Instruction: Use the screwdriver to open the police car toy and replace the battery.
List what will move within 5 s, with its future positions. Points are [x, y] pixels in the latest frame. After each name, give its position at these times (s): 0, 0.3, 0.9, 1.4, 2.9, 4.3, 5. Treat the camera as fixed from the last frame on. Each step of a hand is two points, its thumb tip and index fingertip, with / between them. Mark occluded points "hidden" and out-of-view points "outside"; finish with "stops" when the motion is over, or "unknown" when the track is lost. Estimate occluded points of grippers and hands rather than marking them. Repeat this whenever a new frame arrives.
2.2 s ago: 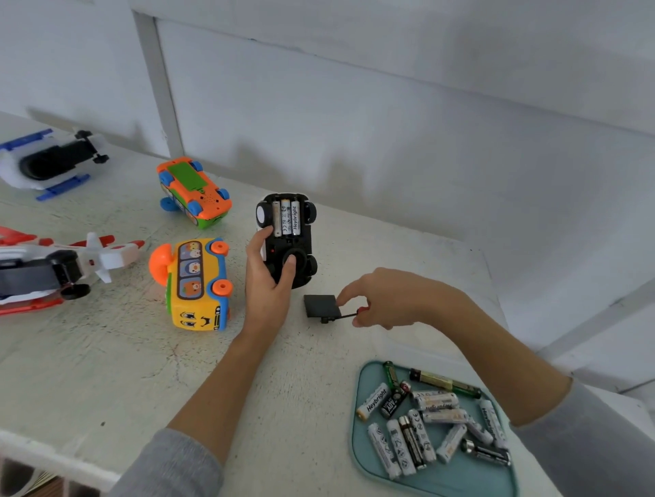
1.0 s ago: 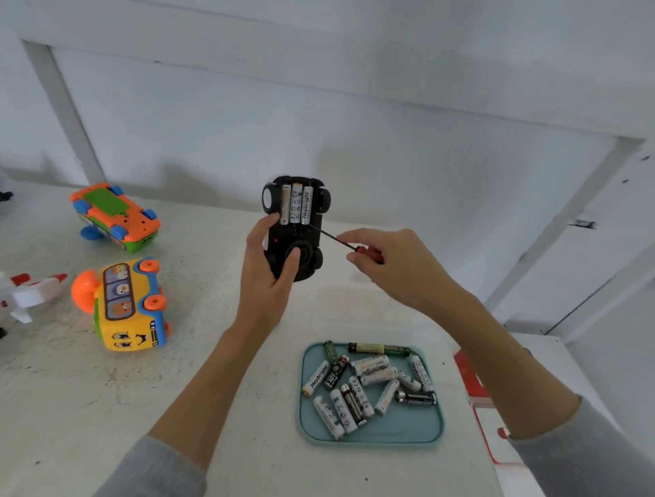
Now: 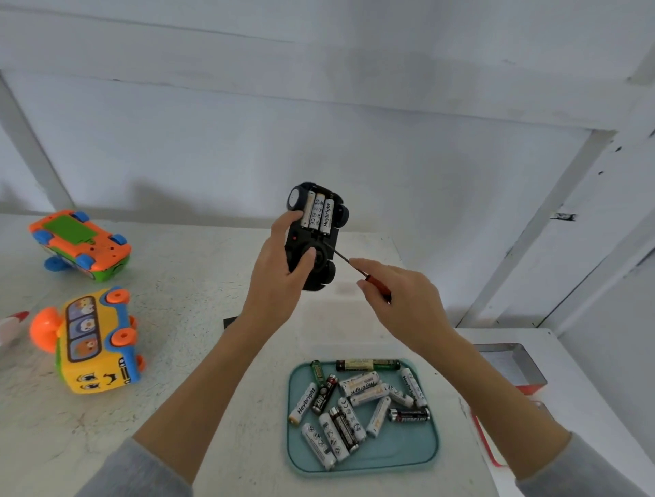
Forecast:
black and white toy police car: [315, 235] [321, 230] [337, 240] [337, 249] [333, 247] [337, 239] [335, 235]
red-handled screwdriver: [367, 277] [386, 240] [402, 242] [410, 259] [408, 256] [367, 258] [370, 264]
white AA battery: [327, 215] [336, 221] [355, 239] [354, 258] [348, 298] stops
white AA battery: [317, 211] [329, 213] [353, 230] [353, 249] [348, 303] stops
white AA battery: [308, 209] [323, 206] hidden hidden [349, 236] [340, 216] [336, 211]
left hand: [311, 246]/[302, 209] [311, 240]/[317, 204] [328, 250]/[345, 219] [322, 261]/[346, 236] [319, 257]/[340, 226] [329, 245]/[333, 212] [326, 240]/[327, 207]
right hand: [361, 278]/[349, 259] [382, 240]/[369, 223] [402, 237]/[390, 229] [408, 256]/[397, 253] [404, 257]/[396, 257] [366, 257]/[356, 244] [368, 265]/[361, 248]

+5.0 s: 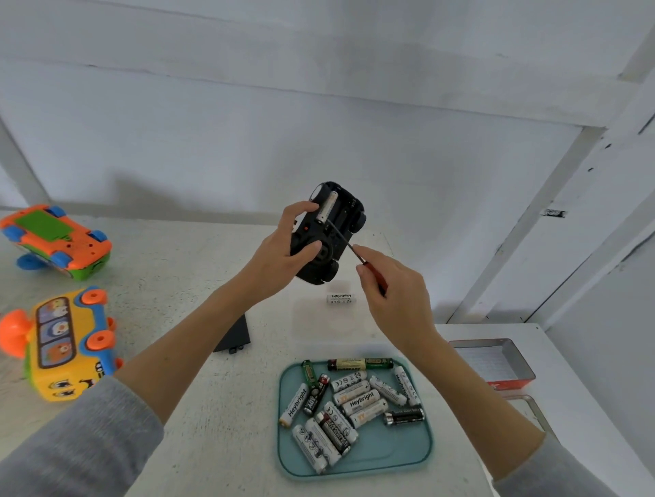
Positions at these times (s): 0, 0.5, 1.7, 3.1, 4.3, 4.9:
black and white toy police car: [326, 232] [328, 241] [328, 247] [194, 323] [192, 332] [186, 336]
red-handled screwdriver: [363, 262] [385, 239] [409, 263] [228, 427] stops
white AA battery: [327, 207] [335, 219] [314, 326] [314, 326] [314, 326] hidden
white AA battery: [341, 421] [341, 421] [341, 421] hidden [337, 412] [211, 316]
left hand: [318, 237]/[318, 203] [317, 250]/[328, 215] [317, 253]/[338, 226] [185, 342]/[163, 308] [186, 350]/[163, 319] [189, 355]/[156, 322]
right hand: [361, 263]/[353, 245] [382, 237]/[374, 224] [405, 264]/[398, 259] [237, 425]/[222, 420] [344, 416]/[322, 403] [226, 310]/[216, 304]

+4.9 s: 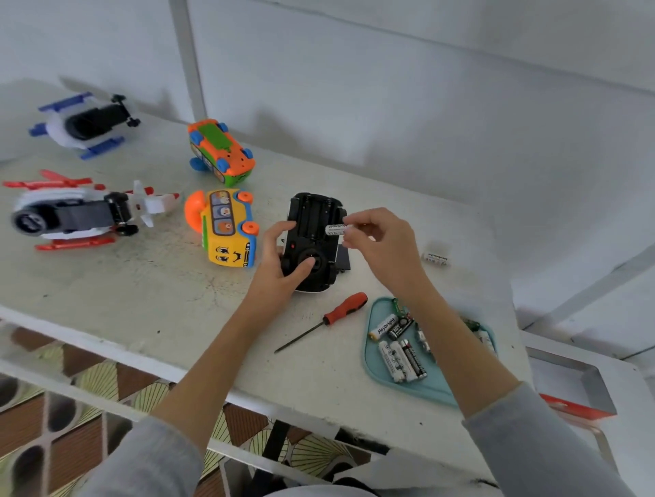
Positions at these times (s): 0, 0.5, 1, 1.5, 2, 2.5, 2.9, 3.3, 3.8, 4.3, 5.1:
white AA battery: [339, 230] [326, 226] [325, 222] [325, 222] [326, 222] [326, 223] [326, 223] [324, 221] [324, 223] stops
white AA battery: [383, 327] [383, 327] [383, 327] [383, 327] [383, 327] [383, 328] [372, 275] [334, 221] [317, 220] stops
right hand: [350, 228]/[344, 220] [323, 242]/[324, 233] [322, 233]/[323, 210] [324, 234]/[326, 226] [363, 274]/[357, 261] [375, 334]/[366, 321] [370, 279]/[359, 266] [332, 214]/[343, 206] [313, 215]/[321, 207] [314, 226]/[320, 219] [396, 324]/[384, 317]

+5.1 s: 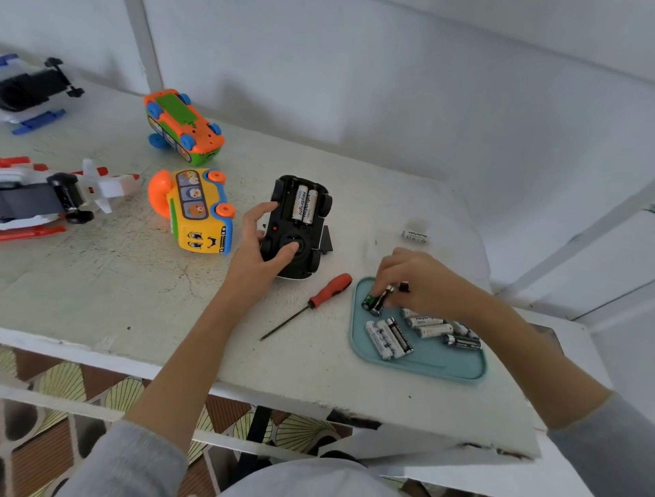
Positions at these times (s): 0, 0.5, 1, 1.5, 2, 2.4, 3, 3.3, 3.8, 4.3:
black and white toy police car: [297, 225] [297, 226] [296, 227] [296, 228] [295, 228] [293, 227] [294, 226] [274, 199] [247, 163] [265, 178]
black battery cover: [325, 240] [325, 240] [325, 240] [325, 240] [325, 240] [325, 240] [325, 240] [325, 240] [313, 236] [324, 222]
white AA battery: [310, 206] [310, 207] [310, 207] [309, 212] hidden hidden hidden [283, 170] [257, 128] [277, 144]
white AA battery: [300, 202] [300, 202] [300, 202] [299, 208] hidden hidden hidden [270, 168] [240, 126] [262, 142]
black AA battery: [382, 299] [384, 301] [336, 211] [301, 190] [295, 187] [291, 192] [287, 193] [255, 159] [211, 112] [238, 129]
left hand: [293, 245]/[278, 204] [294, 245]/[277, 204] [294, 244]/[278, 203] [292, 236]/[278, 202] [291, 239]/[278, 206] [292, 240]/[280, 206] [292, 237]/[278, 205] [268, 218]/[248, 183] [244, 187]/[207, 145] [263, 203]/[237, 163]
right hand: [383, 303]/[370, 297] [379, 311]/[367, 302] [331, 222]/[335, 207] [307, 203]/[303, 192] [287, 211]/[285, 213] [287, 213]/[290, 191] [290, 207]/[289, 194] [341, 181]/[325, 169] [308, 240]/[313, 227] [328, 221]/[324, 208]

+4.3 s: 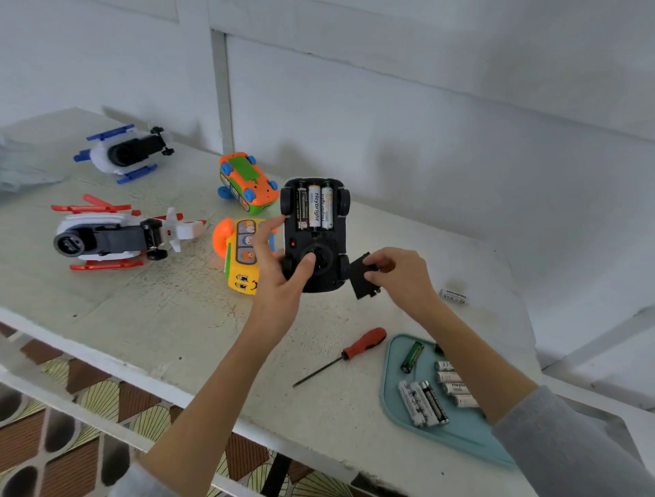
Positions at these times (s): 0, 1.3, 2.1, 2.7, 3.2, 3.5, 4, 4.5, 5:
black and white toy police car: [314, 235] [340, 270] [338, 269] [335, 268] [338, 271] stops
red-handled screwdriver: [345, 355] [345, 355] [345, 355] [345, 355] [345, 355] [345, 353] [364, 312] [395, 288] [396, 290]
black battery cover: [363, 277] [348, 245] [343, 240] [336, 243] [341, 246] [341, 249] stops
left hand: [309, 256]/[292, 222] [334, 283]/[323, 251] [332, 281]/[321, 252] [330, 279]/[318, 252] [333, 283]/[322, 252] stops
right hand: [367, 274]/[364, 262] [357, 268]/[357, 244] [355, 259]/[355, 240] [344, 260]/[344, 244] [352, 263]/[351, 248] [360, 348]/[349, 331] [368, 322]/[366, 310] [403, 293]/[395, 277] [405, 295]/[394, 280]

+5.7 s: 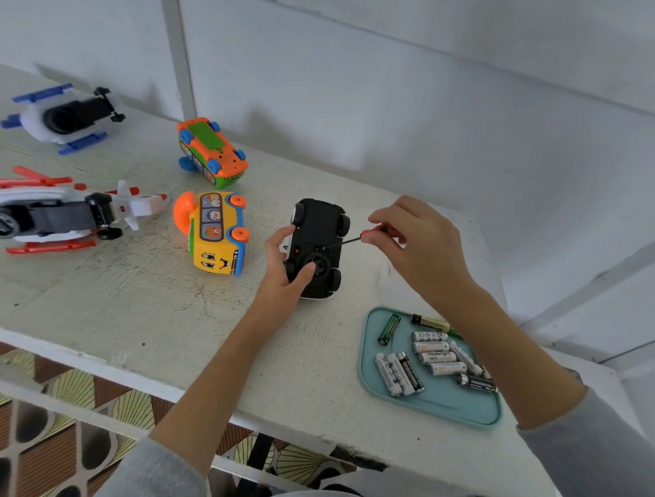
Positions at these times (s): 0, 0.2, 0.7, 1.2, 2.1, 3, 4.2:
right hand: [361, 226]/[369, 221] [367, 222]/[373, 209] [374, 223]/[377, 217] [367, 224]/[375, 224] [374, 230]/[394, 229] [377, 243]/[377, 237] [368, 248]/[378, 240]

